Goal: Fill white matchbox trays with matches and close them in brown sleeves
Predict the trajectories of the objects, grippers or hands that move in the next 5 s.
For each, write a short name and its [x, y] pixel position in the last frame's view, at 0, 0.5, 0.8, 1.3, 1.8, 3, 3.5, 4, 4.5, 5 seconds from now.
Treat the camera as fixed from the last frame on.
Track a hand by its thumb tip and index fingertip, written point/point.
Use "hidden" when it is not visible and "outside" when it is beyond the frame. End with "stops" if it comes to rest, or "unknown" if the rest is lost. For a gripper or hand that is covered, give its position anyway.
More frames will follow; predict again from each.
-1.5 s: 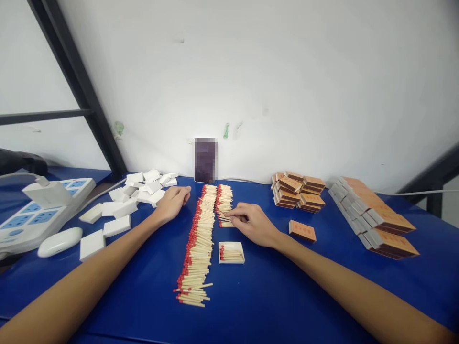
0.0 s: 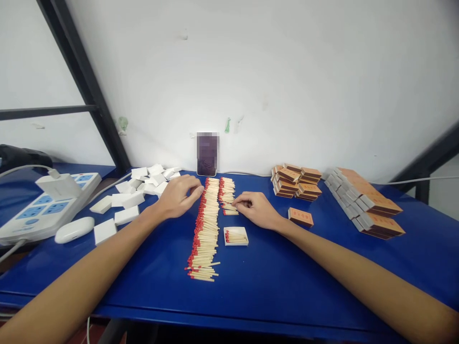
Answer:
small bunch of red-tipped matches: [230, 212] [230, 212] [230, 212] [230, 212] [232, 213] [233, 216] [233, 216] [233, 215] [239, 219] [240, 218]
left hand: [204, 188]/[197, 197] [208, 195]/[204, 200] [208, 195]/[204, 200] [210, 197]/[204, 204] [224, 218]/[217, 219] [218, 208]/[210, 213] [221, 212]/[214, 213] [234, 244]/[225, 228] stops
right hand: [238, 205]/[232, 209] [233, 205]/[232, 210] [233, 206]/[233, 210] [230, 207]/[231, 210] [232, 209]/[233, 212] [232, 209]/[234, 212] [233, 211]/[233, 214] [231, 217]/[229, 217] [238, 220]/[237, 222] [238, 218]/[236, 222]

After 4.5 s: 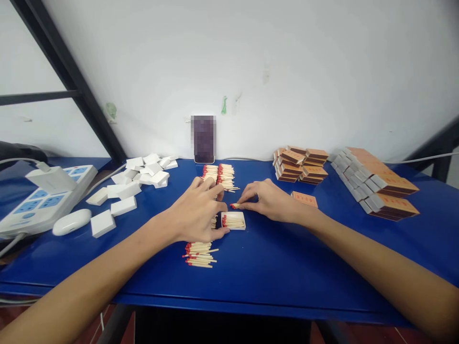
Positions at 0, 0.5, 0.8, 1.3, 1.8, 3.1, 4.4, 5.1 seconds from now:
small bunch of red-tipped matches: [237, 205] [238, 204] [239, 205] [245, 200] [245, 199] [237, 214] [236, 222] [235, 222]
left hand: [230, 230]/[224, 213] [233, 231]/[224, 215] [233, 230]/[225, 215] [231, 227]/[224, 214] [230, 227]/[223, 216] [234, 234]/[225, 212] [233, 234]/[221, 224] [231, 233]/[224, 221]
right hand: [237, 207]/[236, 208] [237, 205]/[235, 208] [238, 205]/[237, 209] [246, 202]/[239, 204] [246, 204]/[240, 204] [246, 212]/[235, 210] [240, 220]/[243, 221] [242, 222]/[239, 226]

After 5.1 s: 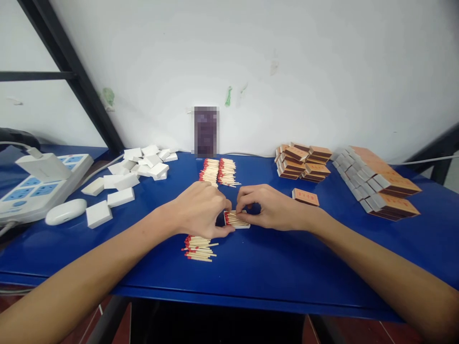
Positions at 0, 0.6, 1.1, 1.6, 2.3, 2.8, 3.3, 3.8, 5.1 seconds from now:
few red-tipped matches: hidden hidden hidden [234, 184] [232, 190] stops
right hand: [243, 217]/[240, 221] [247, 199]/[251, 201] [243, 222]/[246, 224] [236, 187]/[234, 186] [243, 195]/[243, 200] [237, 190]/[237, 193] [238, 191]/[230, 196] [230, 191]/[226, 196] [238, 192]/[238, 194]

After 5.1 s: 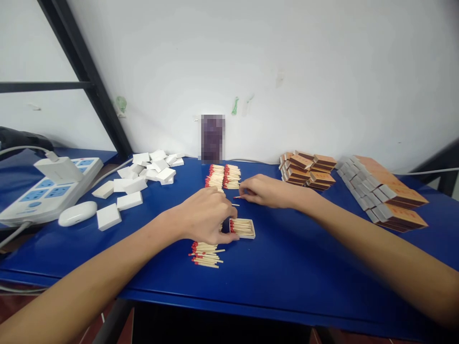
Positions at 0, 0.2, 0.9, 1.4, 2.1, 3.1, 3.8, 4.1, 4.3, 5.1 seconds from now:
right hand: [243, 198]/[244, 201] [240, 196]/[242, 200] [240, 195]/[241, 199] [240, 198]/[244, 196] [235, 203]/[236, 202] [241, 201]/[243, 203] [238, 191]/[236, 195] [236, 191]/[231, 194] unknown

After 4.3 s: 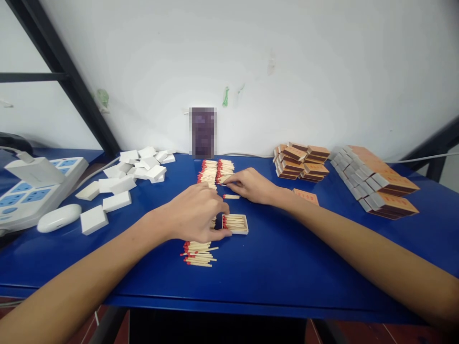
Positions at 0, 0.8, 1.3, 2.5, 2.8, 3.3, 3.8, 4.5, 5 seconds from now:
few red-tipped matches: [231, 197] [231, 197] [231, 196] [234, 196] [235, 197] [235, 197] [232, 209] [235, 198] [236, 200]

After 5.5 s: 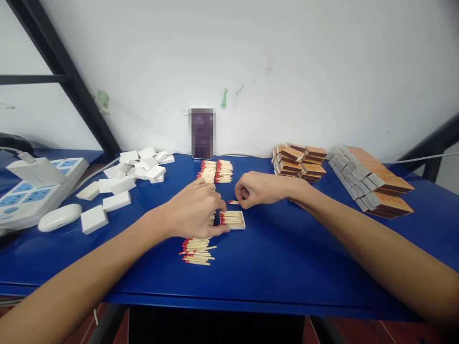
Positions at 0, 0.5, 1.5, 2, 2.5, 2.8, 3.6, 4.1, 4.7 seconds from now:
white matchbox tray: [232, 220] [232, 221] [233, 220] [233, 220] [235, 220] [234, 217] [237, 227] [241, 237] [363, 187]
brown matchbox sleeve: [297, 200] [297, 200] [297, 200] [297, 200] [293, 202] [257, 219] [252, 226] [254, 236] [388, 190]
few red-tipped matches: [235, 203] [231, 215] [231, 216] hidden hidden hidden hidden hidden hidden
left hand: [228, 230]/[222, 217] [228, 229]/[219, 217] [229, 231]/[223, 214] [229, 230]/[222, 219] [231, 229]/[226, 216] [231, 227]/[234, 211] [234, 241]/[243, 222] [240, 240]/[241, 232] [235, 202]/[215, 210]
right hand: [245, 206]/[248, 207] [243, 219]/[243, 220] [236, 215]/[235, 216] [239, 205]/[239, 205] [292, 212]/[284, 207] [257, 229]/[252, 213] [251, 237]/[245, 221] [253, 246]/[249, 232] [380, 201]/[371, 187]

